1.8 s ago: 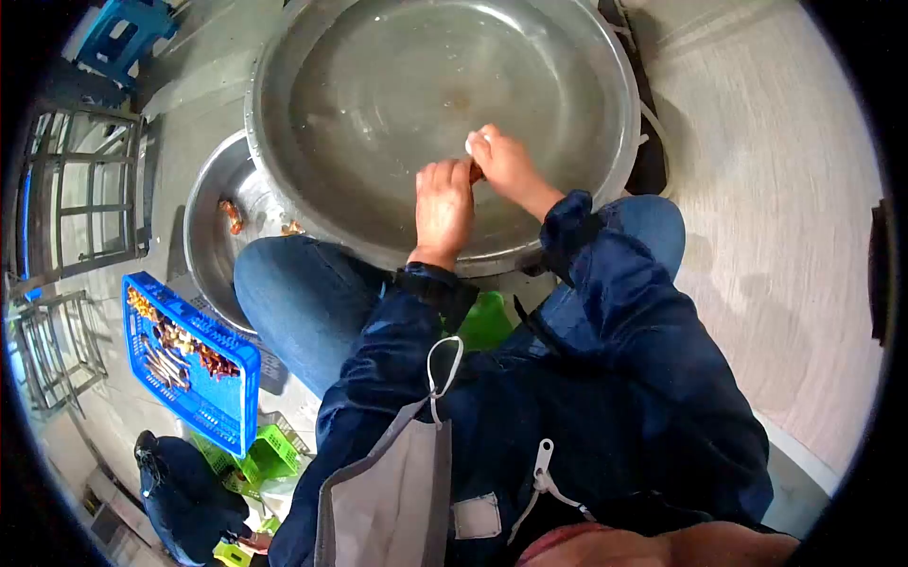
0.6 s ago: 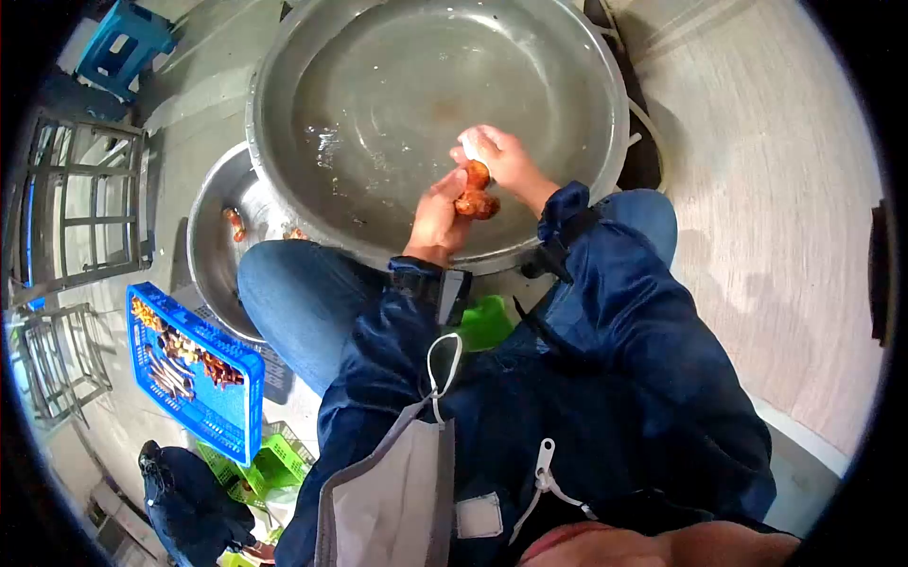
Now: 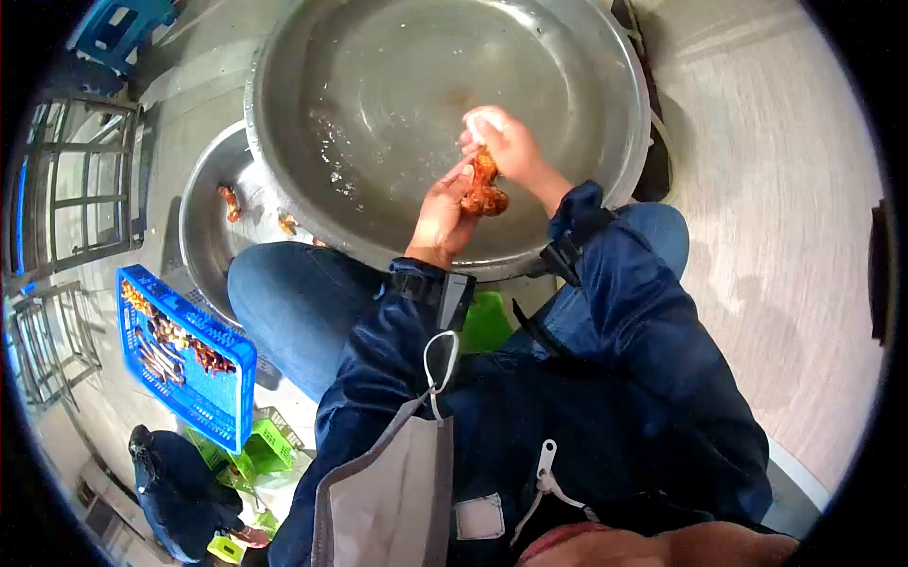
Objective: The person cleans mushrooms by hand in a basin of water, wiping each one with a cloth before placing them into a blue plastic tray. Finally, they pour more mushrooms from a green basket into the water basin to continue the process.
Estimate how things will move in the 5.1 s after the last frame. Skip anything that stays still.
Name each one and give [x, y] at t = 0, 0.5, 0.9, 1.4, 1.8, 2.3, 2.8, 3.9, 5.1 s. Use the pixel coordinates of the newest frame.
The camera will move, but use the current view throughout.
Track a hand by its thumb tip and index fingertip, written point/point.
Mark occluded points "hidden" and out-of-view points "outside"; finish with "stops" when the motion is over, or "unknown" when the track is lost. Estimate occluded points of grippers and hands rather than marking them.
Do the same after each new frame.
red-capped mushroom with thick stem: [484, 187] [448, 180] [472, 192] [482, 198] [487, 198] [477, 190] [456, 188] [450, 165] [449, 179]
small white cloth: [478, 129] [488, 157] [488, 155] [489, 151] [491, 158] [509, 114] [452, 159] [517, 147] [468, 180]
left hand: [465, 165]/[479, 154] [432, 164]/[445, 164] [460, 165]/[476, 167] [462, 160]/[489, 164] [462, 156]/[490, 159] [461, 152]/[487, 153] [435, 150]/[451, 150] [440, 154]/[437, 148] [463, 167]/[472, 161]
right hand: [480, 122]/[468, 121] [487, 149]/[475, 143] [487, 138]/[466, 144] [495, 131]/[488, 138] [491, 132]/[483, 147] [500, 112]/[502, 111] [460, 151]/[448, 143] [506, 132]/[507, 130] [485, 171]/[468, 159]

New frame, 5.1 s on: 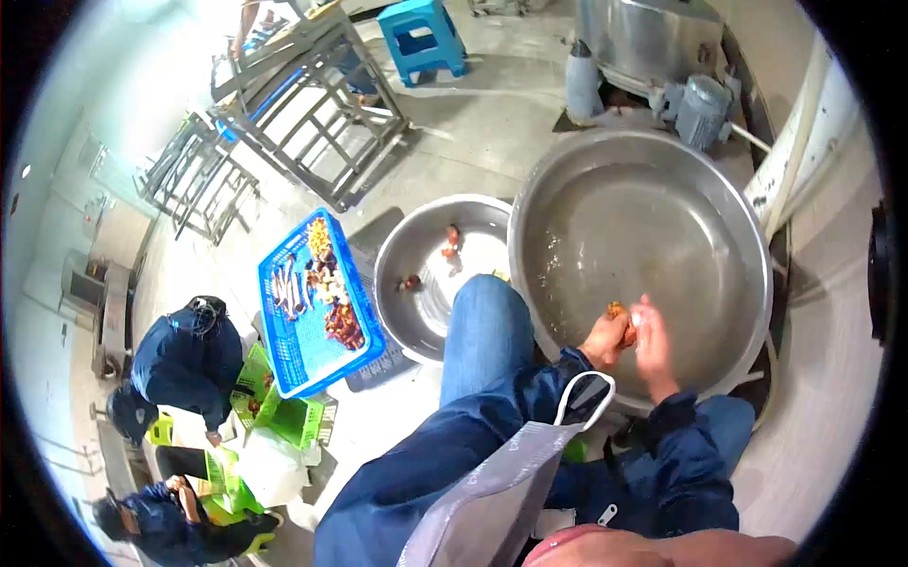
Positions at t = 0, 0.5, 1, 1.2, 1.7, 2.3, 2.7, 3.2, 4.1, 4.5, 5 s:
red-capped mushroom with thick stem: [620, 320] [622, 323] [624, 315] [611, 309] [632, 316] [632, 314] [632, 313] [627, 336] [630, 329] [626, 318] [646, 313]
small white cloth: [636, 320] [636, 317] [672, 331] [650, 346] [658, 329] [652, 335] [650, 335] [641, 318] [654, 320] [654, 329] [660, 329]
left hand: [633, 316]/[639, 316] [631, 319]/[630, 317] [619, 300]/[629, 300] [601, 300]/[613, 296] [625, 300]/[632, 295] [630, 299]/[627, 284] [629, 298]/[625, 283] [639, 315]/[641, 308] [636, 322]/[638, 309] [621, 299]/[634, 299] [637, 311]/[651, 309]
right hand: [648, 318]/[641, 308] [644, 310]/[639, 305] [674, 317]/[677, 315] [652, 327]/[653, 322] [663, 306]/[658, 305] [642, 326]/[640, 312] [639, 329]/[641, 307] [651, 314]/[646, 295] [659, 314]/[654, 293] [661, 308]/[656, 299] [659, 302]/[648, 302]

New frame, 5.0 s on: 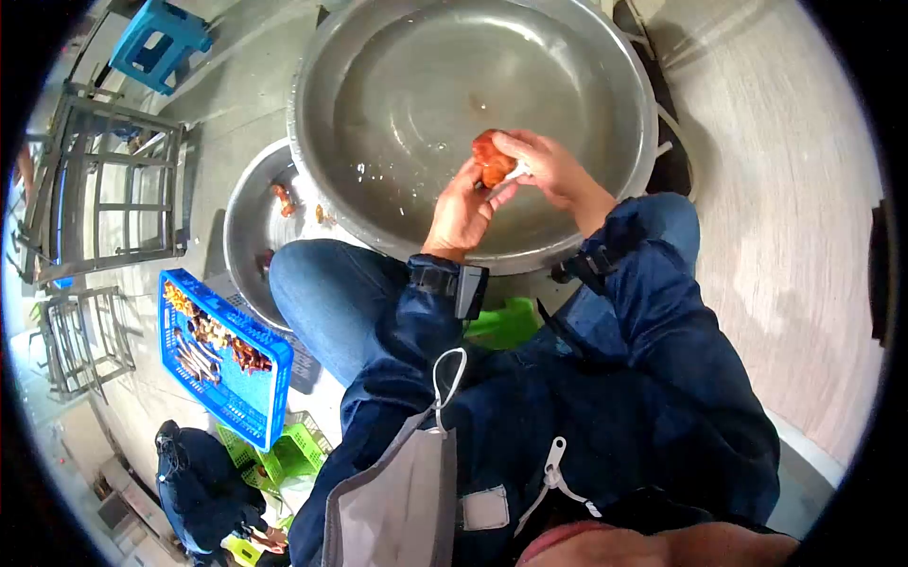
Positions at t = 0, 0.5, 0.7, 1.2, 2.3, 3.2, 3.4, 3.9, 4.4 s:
red-capped mushroom with thick stem: [491, 159] [452, 172] [444, 178] [496, 186] [460, 170] [491, 198] [508, 198] [517, 194] [506, 189]
small white cloth: [518, 169] [529, 143] [526, 190] [489, 151] [474, 173] [497, 175] [492, 166] stops
left hand: [477, 163]/[497, 150] [473, 186]/[462, 166] [456, 182]/[447, 176] [508, 199]/[509, 181] [484, 174]/[478, 168] [509, 212]/[505, 201] [504, 212]/[497, 196] [502, 207]/[496, 195] [503, 204]/[492, 186]
right hand: [497, 141]/[485, 146] [520, 140]/[524, 127] [528, 186]/[519, 175] [494, 159]/[478, 150] [472, 166]/[456, 154] [487, 177]/[484, 170] [491, 158]/[492, 169] [499, 139]/[486, 150] [493, 140]/[479, 149]

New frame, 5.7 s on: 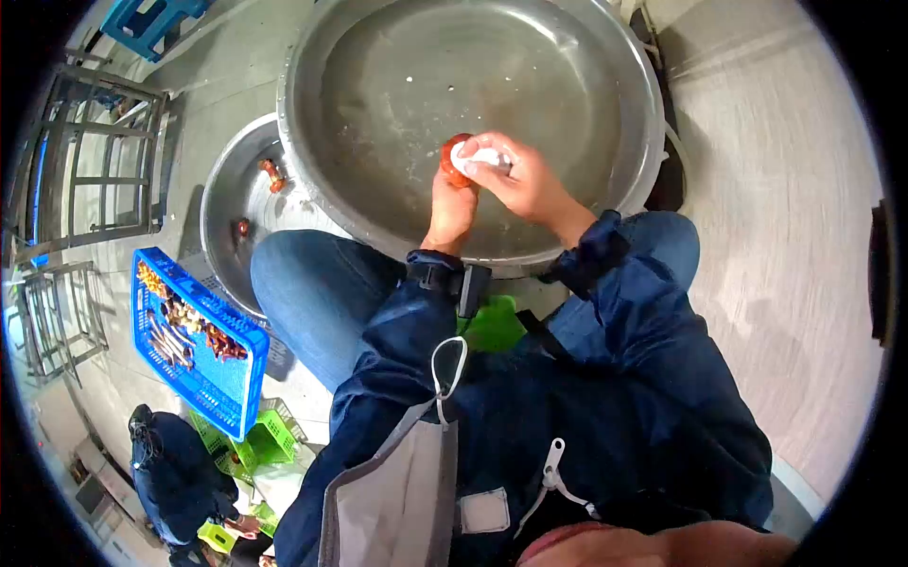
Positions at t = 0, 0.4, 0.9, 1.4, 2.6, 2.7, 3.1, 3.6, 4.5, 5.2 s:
small white cloth: [477, 157] [513, 169] [508, 162] [516, 164] [548, 140] [540, 168] [476, 168] [478, 174] [488, 164] [485, 187]
left hand: [482, 169]/[476, 146] [490, 168]/[481, 151] [487, 173]/[478, 154] [472, 173]/[466, 155] [460, 171]/[474, 159] [462, 165]/[475, 162] [453, 166]/[482, 170] [444, 158]/[480, 165] [436, 156]/[474, 166] [442, 160]/[463, 165]
right hand: [476, 169]/[471, 155] [493, 167]/[488, 155] [503, 159]/[496, 149] [519, 173]/[519, 173] [545, 153]/[551, 145] [542, 168]/[543, 161] [483, 168]/[480, 157] [491, 171]/[484, 160] [488, 159]/[492, 154] [496, 176]/[499, 168]

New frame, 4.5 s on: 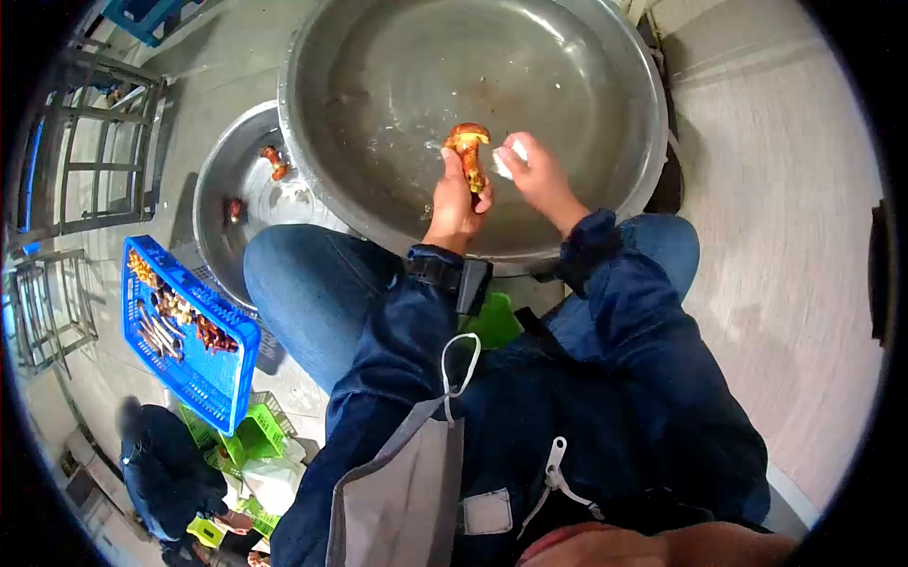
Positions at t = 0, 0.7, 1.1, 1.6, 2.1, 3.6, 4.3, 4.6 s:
red-capped mushroom with thick stem: [468, 150] [452, 156] [360, 95] [176, 191] [172, 287] [161, 320] stops
small white cloth: [508, 159] [506, 176] [555, 177] [705, 249] hidden [445, 253] stops
left hand: [442, 150]/[479, 161] [448, 153]/[468, 160] [366, 95]/[390, 91] [171, 194]/[184, 182] [169, 288]/[178, 283] [165, 317]/[167, 310] stops
right hand: [496, 154]/[499, 150] [501, 173]/[503, 164] [570, 152]/[563, 129] [705, 198]/[701, 160] [537, 224]/[531, 200] [517, 277]/[483, 247] [520, 262]/[487, 247] [523, 264]/[489, 247]

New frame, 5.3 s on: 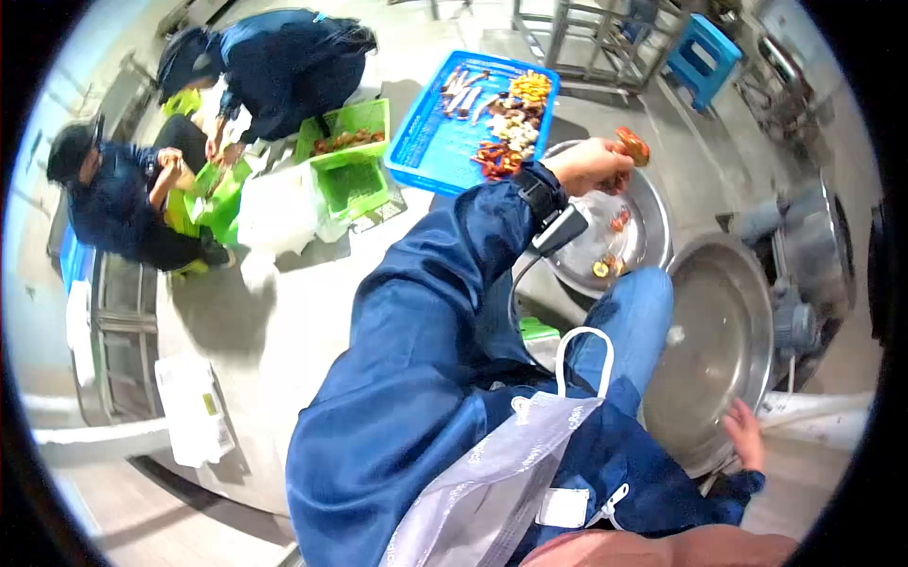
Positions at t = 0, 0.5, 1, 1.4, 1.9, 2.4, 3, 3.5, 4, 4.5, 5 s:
red-capped mushroom with thick stem: [627, 153] [612, 143] [563, 230] [561, 235] [576, 232] [566, 230] [559, 242] [555, 229] [557, 225] [582, 229] [562, 221]
orange-brown mushroom with yellowish stem: [616, 264] [616, 264] [616, 264] [616, 264] [616, 264] [616, 264] [593, 245] [565, 219] [569, 223] [599, 239] [574, 220]
left hand: [632, 164]/[631, 167] [612, 158]/[609, 161] [570, 234]/[565, 232] [567, 233]/[568, 240] [574, 235]/[576, 241] [572, 237]/[579, 240] [566, 245]/[565, 253] [569, 232]/[563, 229] [568, 224]/[568, 228] [589, 231]/[591, 236] [570, 219]/[576, 221]
right hand: [727, 421]/[736, 397] [849, 195]/[848, 177] [589, 230]/[583, 228] [579, 224]/[578, 229] [589, 216]/[581, 224] [573, 222]/[572, 233] [604, 233]/[603, 238] [569, 227]/[574, 217] [602, 229]/[599, 232] [585, 211]/[576, 216] [595, 208]/[588, 212]

